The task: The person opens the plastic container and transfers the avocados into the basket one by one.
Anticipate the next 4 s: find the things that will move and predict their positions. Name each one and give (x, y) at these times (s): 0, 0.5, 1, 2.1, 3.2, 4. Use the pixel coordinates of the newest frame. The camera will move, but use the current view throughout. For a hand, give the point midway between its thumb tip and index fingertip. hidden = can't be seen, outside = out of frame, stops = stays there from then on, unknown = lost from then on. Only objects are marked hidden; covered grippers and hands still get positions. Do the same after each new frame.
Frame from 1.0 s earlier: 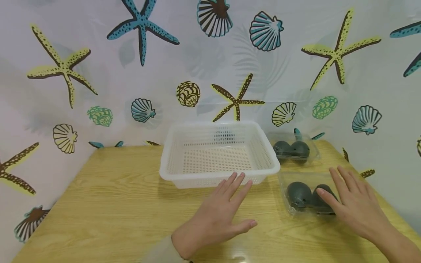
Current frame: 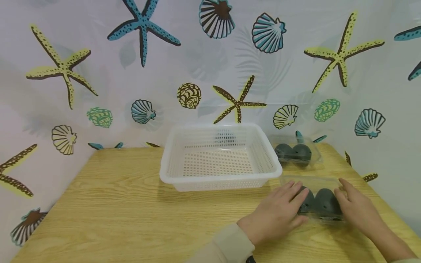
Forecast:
clear plastic clamshell container: (313, 199) (312, 201) (307, 204) (285, 215) (250, 217) (230, 218)
dark green avocado: (326, 203) (325, 205) (319, 208) (298, 215) (262, 217) (244, 218)
dark green avocado: (303, 199) (303, 201) (298, 204) (277, 216) (240, 218) (221, 220)
left hand: (304, 200) (301, 203) (296, 208) (275, 219) (238, 220) (227, 222)
right hand: (333, 178) (331, 180) (326, 182) (304, 189) (270, 193) (253, 193)

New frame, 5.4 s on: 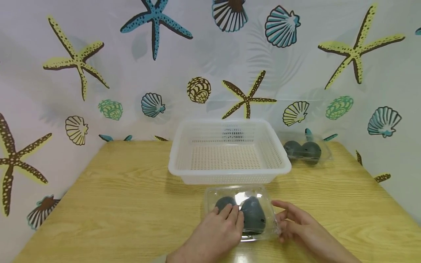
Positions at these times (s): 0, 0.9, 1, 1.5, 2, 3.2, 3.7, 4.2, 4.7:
dark green avocado: (253, 216) (252, 216) (252, 216) (252, 216) (252, 216) (257, 218) (255, 224) stops
dark green avocado: (226, 209) (224, 211) (224, 211) (224, 211) (224, 211) (231, 219) (228, 222) (225, 221) (225, 221)
left hand: (239, 213) (239, 212) (239, 212) (236, 211) (230, 201) (231, 198) (231, 217) (223, 216) (223, 216)
right hand: (272, 207) (272, 212) (272, 212) (271, 209) (270, 209) (272, 210) (271, 216) (270, 215) (260, 208)

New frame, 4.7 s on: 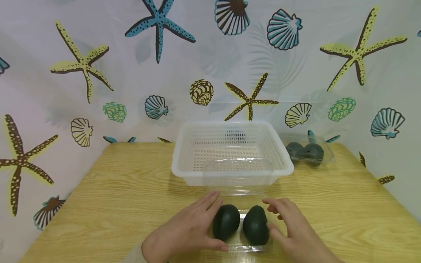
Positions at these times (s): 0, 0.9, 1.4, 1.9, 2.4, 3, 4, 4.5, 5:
clear plastic clamshell container: (240, 218) (239, 218) (234, 218) stops
dark green avocado: (256, 226) (251, 225) (245, 225) (246, 224) (246, 219) (249, 216) (275, 207) (286, 197) (290, 178)
left hand: (226, 217) (225, 218) (220, 217) (217, 218) (214, 215) (215, 216) (213, 214) (210, 217) (209, 216)
right hand: (263, 209) (241, 220) (234, 220) (234, 219) (232, 212) (237, 202) (263, 192) (275, 183) (278, 166)

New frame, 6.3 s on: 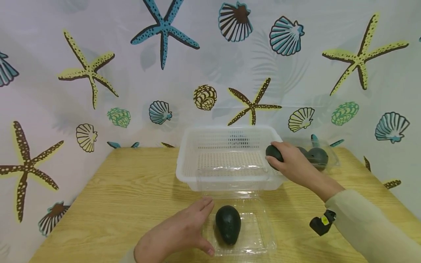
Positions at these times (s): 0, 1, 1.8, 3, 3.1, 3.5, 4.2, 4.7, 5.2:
dark green avocado: (276, 156) (264, 165) (265, 173) stops
right hand: (267, 149) (255, 164) (257, 162) (273, 166) (273, 168) (276, 177) (260, 194) (244, 206) (227, 215)

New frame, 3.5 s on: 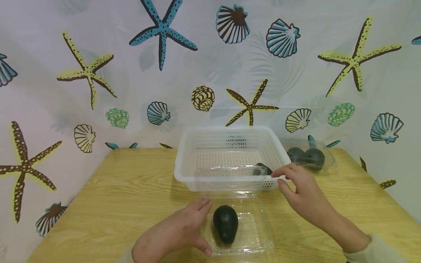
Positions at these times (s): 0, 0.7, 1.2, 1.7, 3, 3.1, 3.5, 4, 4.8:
dark green avocado: (226, 224) (226, 224) (226, 224) (224, 224) (236, 224) (235, 224) (236, 223) (236, 221) (250, 215)
right hand: (273, 177) (257, 193) (241, 206) (224, 214) (228, 222) (228, 221) (227, 218) (226, 216) (237, 209)

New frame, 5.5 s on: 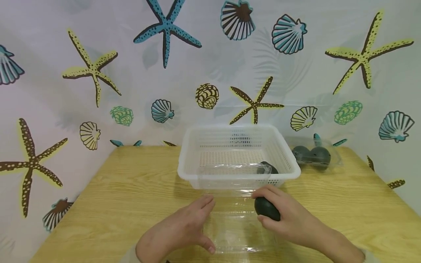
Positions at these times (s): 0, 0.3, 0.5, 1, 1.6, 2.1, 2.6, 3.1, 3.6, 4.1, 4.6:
dark green avocado: (267, 209) (274, 206) (279, 203) (287, 190) (287, 172) (279, 160) (276, 155) (270, 153) (272, 155) (270, 156) (269, 159)
right hand: (253, 203) (259, 200) (263, 197) (271, 184) (272, 166) (266, 155) (263, 150) (258, 149) (260, 153) stops

